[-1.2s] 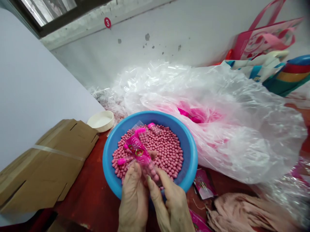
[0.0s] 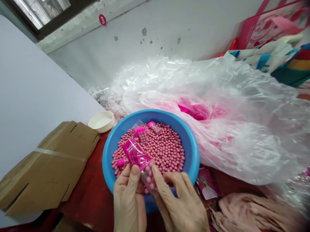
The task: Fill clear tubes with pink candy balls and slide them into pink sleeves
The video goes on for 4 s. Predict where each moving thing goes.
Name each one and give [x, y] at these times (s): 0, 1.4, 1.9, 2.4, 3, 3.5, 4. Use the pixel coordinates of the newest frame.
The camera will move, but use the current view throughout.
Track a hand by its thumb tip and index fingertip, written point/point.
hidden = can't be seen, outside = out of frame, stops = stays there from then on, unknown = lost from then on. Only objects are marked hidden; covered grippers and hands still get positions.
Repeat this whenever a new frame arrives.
pink printed sleeve: [137, 155] [149, 161] [148, 165] [149, 164] [150, 163] [146, 159] [149, 163]
clear tube of pink candy balls: [150, 178] [153, 192] [159, 194] [158, 196] [157, 194] [154, 184] [151, 191]
left hand: [140, 164]/[139, 164] [147, 174]/[151, 183] [157, 181]/[156, 174] unknown
right hand: [154, 189]/[152, 164] [174, 184]/[157, 172] [178, 192]/[158, 175] [170, 190]/[155, 175] [168, 184]/[157, 184] [163, 182]/[156, 183] [150, 171]/[149, 173]

